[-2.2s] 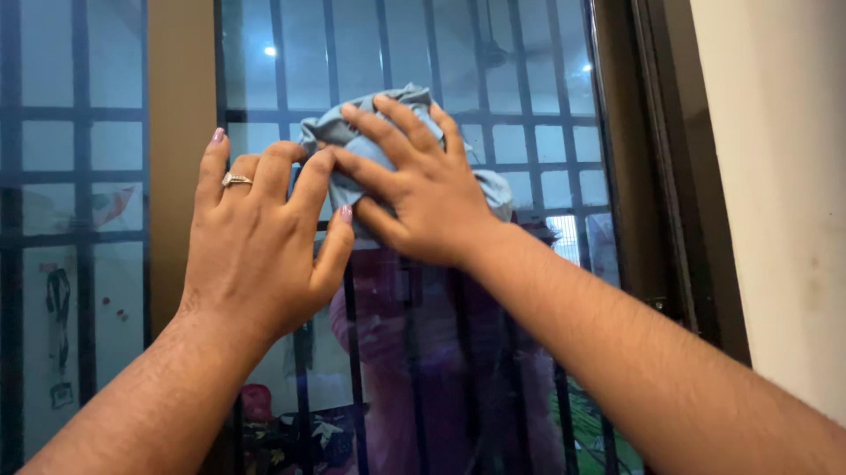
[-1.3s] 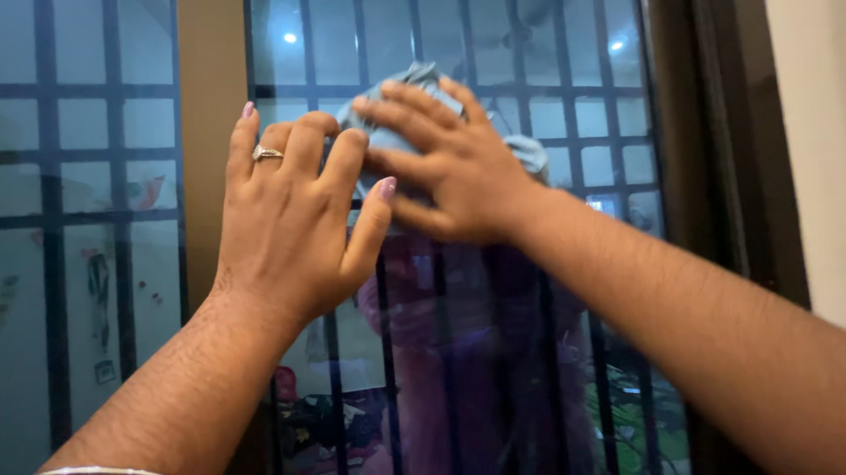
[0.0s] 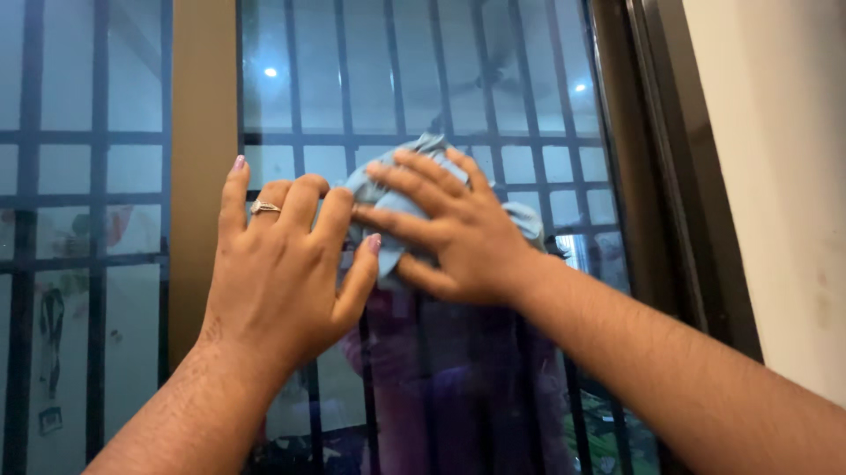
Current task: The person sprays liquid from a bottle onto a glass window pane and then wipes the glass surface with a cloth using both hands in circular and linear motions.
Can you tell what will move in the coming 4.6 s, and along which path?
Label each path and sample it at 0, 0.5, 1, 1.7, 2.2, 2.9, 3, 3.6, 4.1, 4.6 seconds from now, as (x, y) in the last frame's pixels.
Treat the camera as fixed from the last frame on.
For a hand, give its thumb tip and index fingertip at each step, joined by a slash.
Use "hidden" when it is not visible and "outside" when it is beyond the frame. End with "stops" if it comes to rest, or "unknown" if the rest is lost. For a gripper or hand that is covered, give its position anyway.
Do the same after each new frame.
light blue cloth: (430, 211) (428, 165) (410, 316) (433, 119) (386, 254) (389, 183) (391, 157) (398, 231) (402, 296) (389, 154)
left hand: (367, 240)/(335, 204) (365, 238)/(334, 198) (361, 239)/(327, 209) (366, 234)/(333, 197) (358, 233)/(327, 183) (361, 233)/(335, 185) (362, 234)/(337, 187) (354, 234)/(326, 211) (352, 233)/(326, 224) (355, 236)/(326, 210)
right hand: (395, 269)/(364, 219) (395, 192)/(368, 131) (390, 380)/(339, 341) (391, 146)/(372, 87) (342, 300)/(322, 254) (353, 240)/(329, 190) (354, 214)/(326, 157) (350, 267)/(333, 219) (379, 365)/(328, 328) (357, 209)/(324, 146)

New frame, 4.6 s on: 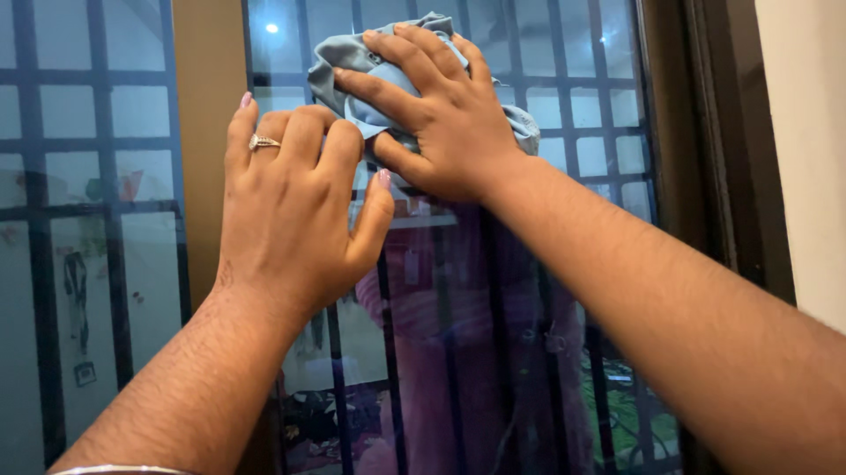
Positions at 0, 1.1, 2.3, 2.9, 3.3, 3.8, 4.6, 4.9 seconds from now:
light blue cloth: (412, 92) (434, 155) (444, 255) (451, 108) (444, 167) (435, 214) (419, 146) (414, 237)
left hand: (379, 178)/(348, 150) (370, 178)/(341, 160) (368, 179)/(338, 160) (371, 183)/(341, 166) (367, 183)/(338, 168) (368, 186)/(337, 177) (362, 176)/(334, 162) (354, 176)/(329, 169)
right hand: (378, 154)/(343, 83) (395, 227)/(362, 164) (416, 318)/(367, 269) (416, 157)/(388, 87) (412, 212)/(381, 144) (410, 274)/(376, 217) (368, 189)/(343, 122) (363, 297)/(341, 236)

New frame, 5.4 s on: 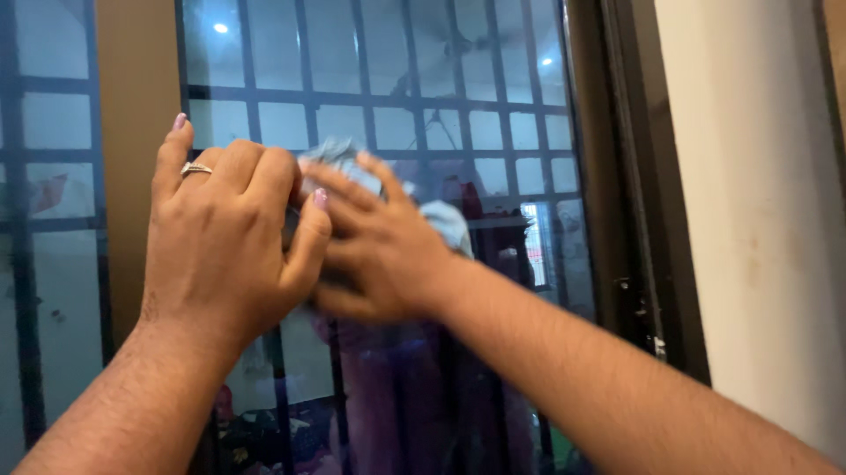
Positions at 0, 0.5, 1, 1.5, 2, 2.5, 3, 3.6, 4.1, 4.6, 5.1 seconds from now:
light blue cloth: (360, 218) (329, 136) (320, 330) (339, 180) (329, 135) (354, 301) (350, 240) (360, 196) (402, 289) (411, 159) (424, 135)
left hand: (310, 198)/(286, 188) (315, 201)/(287, 181) (314, 206)/(282, 185) (315, 209)/(284, 169) (318, 204)/(289, 169) (411, 361)/(386, 305) (418, 257)/(389, 201) (422, 225)/(395, 169) (447, 339)/(433, 262) (346, 259)/(343, 173) (320, 230)/(290, 162)
right hand: (317, 307)/(290, 255) (271, 178)/(249, 107) (274, 387)/(252, 340) (290, 258)/(256, 200) (275, 183)/(251, 112) (321, 378)/(259, 329) (327, 315)/(278, 258) (339, 272)/(317, 228) (395, 365)/(361, 320) (390, 222)/(352, 167) (385, 170)/(361, 108)

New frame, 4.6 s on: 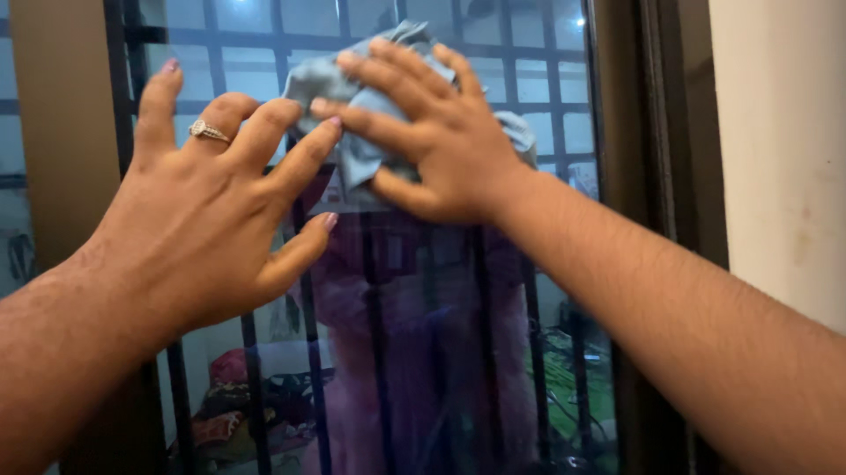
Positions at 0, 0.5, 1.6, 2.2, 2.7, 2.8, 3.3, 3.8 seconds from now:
light blue cloth: (397, 112) (411, 83) (318, 266) (267, 111) (298, 229) (312, 275) (289, 187) (261, 143)
left hand: (319, 225)/(317, 128) (289, 191)/(254, 114) (381, 233)/(325, 173) (343, 90)/(295, 5) (363, 222)/(344, 141) (367, 256)/(360, 179) (346, 174)/(332, 88) (326, 138)/(294, 54)
right hand: (374, 185)/(328, 121) (368, 126)/(336, 50) (384, 176)/(345, 98) (383, 169)/(369, 107) (398, 176)/(371, 123) (397, 173)/(369, 122) (390, 175)/(368, 110) (387, 176)/(368, 123)

